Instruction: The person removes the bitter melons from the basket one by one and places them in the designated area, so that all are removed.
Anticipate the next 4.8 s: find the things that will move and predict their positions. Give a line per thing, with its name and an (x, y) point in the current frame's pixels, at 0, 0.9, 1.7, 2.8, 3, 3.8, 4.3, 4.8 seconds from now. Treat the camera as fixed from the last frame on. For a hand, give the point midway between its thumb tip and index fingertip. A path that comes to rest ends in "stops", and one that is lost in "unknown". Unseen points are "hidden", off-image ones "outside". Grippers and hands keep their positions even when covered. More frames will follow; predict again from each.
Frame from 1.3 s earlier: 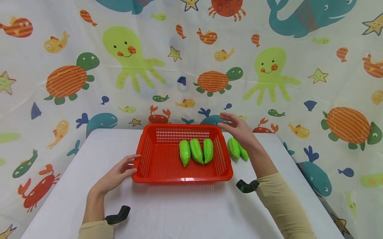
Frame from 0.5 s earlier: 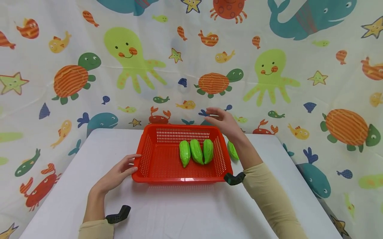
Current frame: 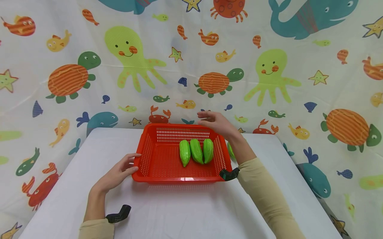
green bitter melon: (185, 153) (185, 153) (185, 153) (182, 154) (181, 153) (173, 152) (171, 152) (170, 152)
right hand: (194, 118) (185, 131) (182, 138) (176, 146) (175, 146) (167, 147) (165, 147) (162, 148)

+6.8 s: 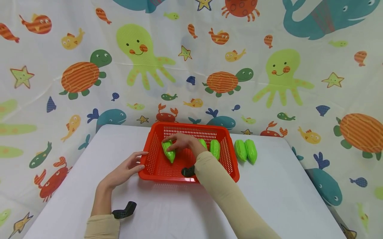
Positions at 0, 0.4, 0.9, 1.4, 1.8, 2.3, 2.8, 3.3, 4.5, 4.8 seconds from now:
green bitter melon: (169, 151) (169, 148) (172, 139) (178, 134) (194, 133) (204, 137) (223, 142) (246, 144) (265, 153) (263, 155)
right hand: (161, 147) (161, 144) (164, 135) (172, 128) (188, 125) (199, 129) (219, 135) (242, 136) (262, 146) (260, 149)

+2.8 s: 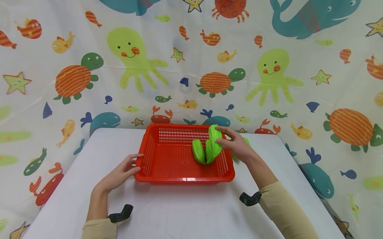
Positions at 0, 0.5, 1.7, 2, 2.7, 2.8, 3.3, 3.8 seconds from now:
green bitter melon: (215, 140) (240, 142) (258, 149) (256, 152) (254, 150) stops
right hand: (213, 134) (236, 134) (256, 144) (254, 147) (252, 146) (252, 146) (255, 143) (255, 136)

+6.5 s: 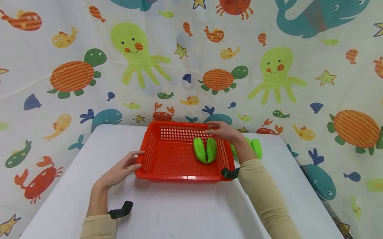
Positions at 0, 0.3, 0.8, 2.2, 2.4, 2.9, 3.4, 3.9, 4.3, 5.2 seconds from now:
green bitter melon: (200, 150) (200, 150) (200, 150) (195, 149) (194, 149) (193, 149) (185, 149) (178, 149) (174, 148) (169, 149)
right hand: (202, 128) (199, 130) (196, 135) (191, 140) (191, 140) (187, 143) (179, 144) (172, 145) (168, 145) (162, 145)

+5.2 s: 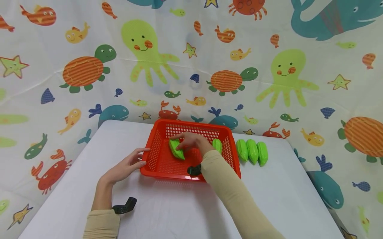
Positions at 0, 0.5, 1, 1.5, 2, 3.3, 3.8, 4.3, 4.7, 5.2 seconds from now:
green bitter melon: (177, 149) (174, 149) (174, 149) (174, 149) (175, 144) (199, 137) (212, 140) (224, 144) (233, 150) (249, 160)
right hand: (169, 145) (168, 145) (168, 146) (168, 146) (169, 142) (194, 133) (207, 135) (220, 139) (230, 144) (250, 154)

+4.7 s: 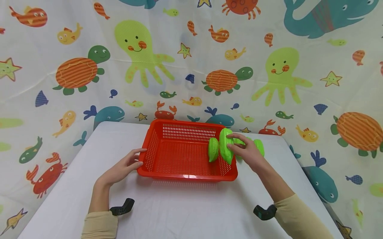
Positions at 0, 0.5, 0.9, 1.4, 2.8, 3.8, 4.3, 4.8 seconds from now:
green bitter melon: (226, 146) (242, 156) (258, 167) (257, 177) (249, 174) stops
right hand: (224, 141) (245, 151) (258, 163) (255, 172) (247, 168) (256, 158) (256, 141) (250, 128)

